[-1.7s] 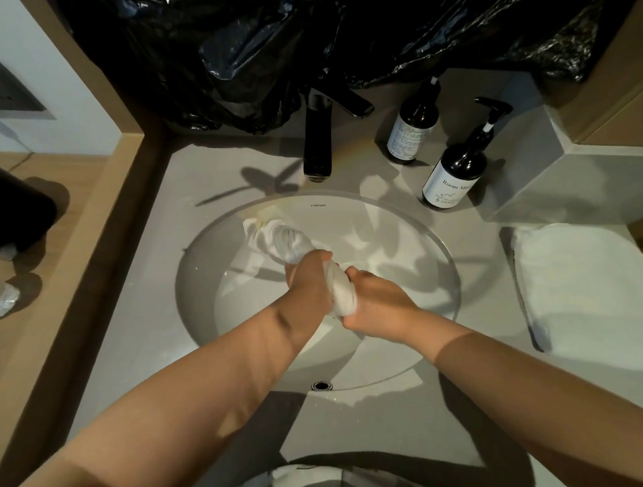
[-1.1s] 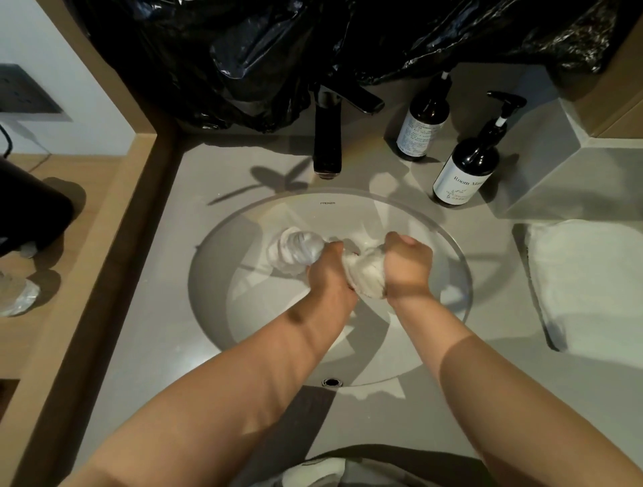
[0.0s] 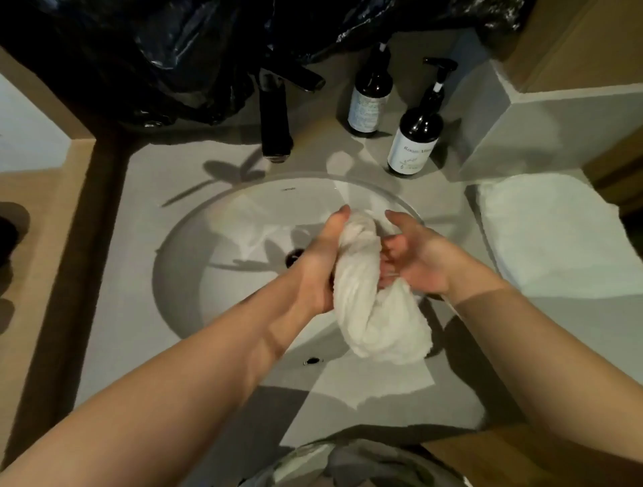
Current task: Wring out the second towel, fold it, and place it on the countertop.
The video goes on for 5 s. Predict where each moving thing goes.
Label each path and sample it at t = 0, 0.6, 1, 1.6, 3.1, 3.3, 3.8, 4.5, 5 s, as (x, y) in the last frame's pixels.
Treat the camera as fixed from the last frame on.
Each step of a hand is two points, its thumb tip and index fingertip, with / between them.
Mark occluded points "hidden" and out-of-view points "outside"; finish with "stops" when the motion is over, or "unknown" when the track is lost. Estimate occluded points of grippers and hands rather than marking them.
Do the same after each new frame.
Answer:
damp white towel: (366, 289) outside outside outside outside outside outside outside outside
left hand: (353, 205)/(380, 241) outside outside outside outside outside outside outside outside
right hand: (382, 214)/(363, 254) outside outside outside outside outside outside outside outside

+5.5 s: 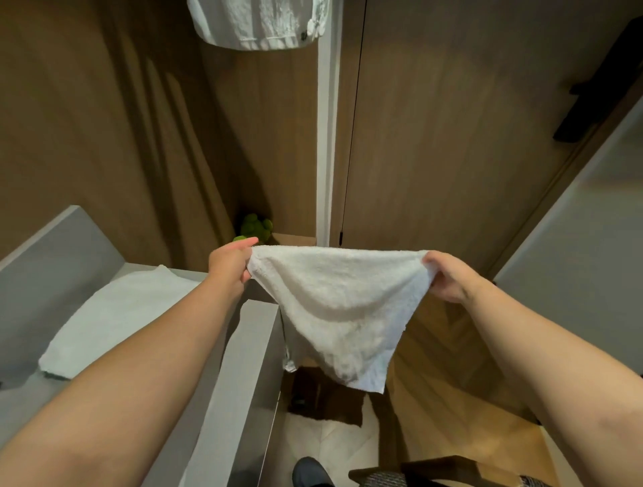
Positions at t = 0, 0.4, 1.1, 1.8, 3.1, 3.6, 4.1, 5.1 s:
damp white towel: (342, 306) (350, 308) (356, 272) (345, 278) (338, 321) (362, 322) (359, 287) (297, 230)
left hand: (256, 248)/(255, 243) (259, 255)/(267, 249) (278, 235)/(271, 211) (254, 240)/(258, 238) (350, 237)/(351, 250) (334, 320)/(355, 270) (312, 284)/(303, 283) (234, 186)/(246, 191)
right hand: (418, 263)/(412, 261) (431, 264)/(420, 249) (480, 223)/(471, 209) (434, 237)/(428, 232) (363, 277)/(360, 272) (376, 282)/(362, 272) (395, 258)/(392, 265) (334, 185)/(318, 177)

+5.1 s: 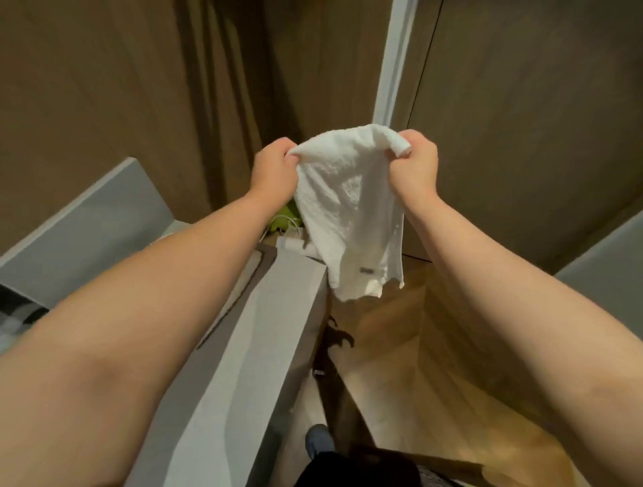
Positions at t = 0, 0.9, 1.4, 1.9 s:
damp white towel: (352, 209) (241, 278) (237, 245) (218, 205)
left hand: (290, 154)/(302, 160) (204, 285)/(208, 287) (201, 229)/(189, 225) (174, 194)/(163, 178)
right hand: (400, 163)/(384, 152) (291, 270)/(279, 267) (257, 264)/(269, 234) (244, 194)/(231, 180)

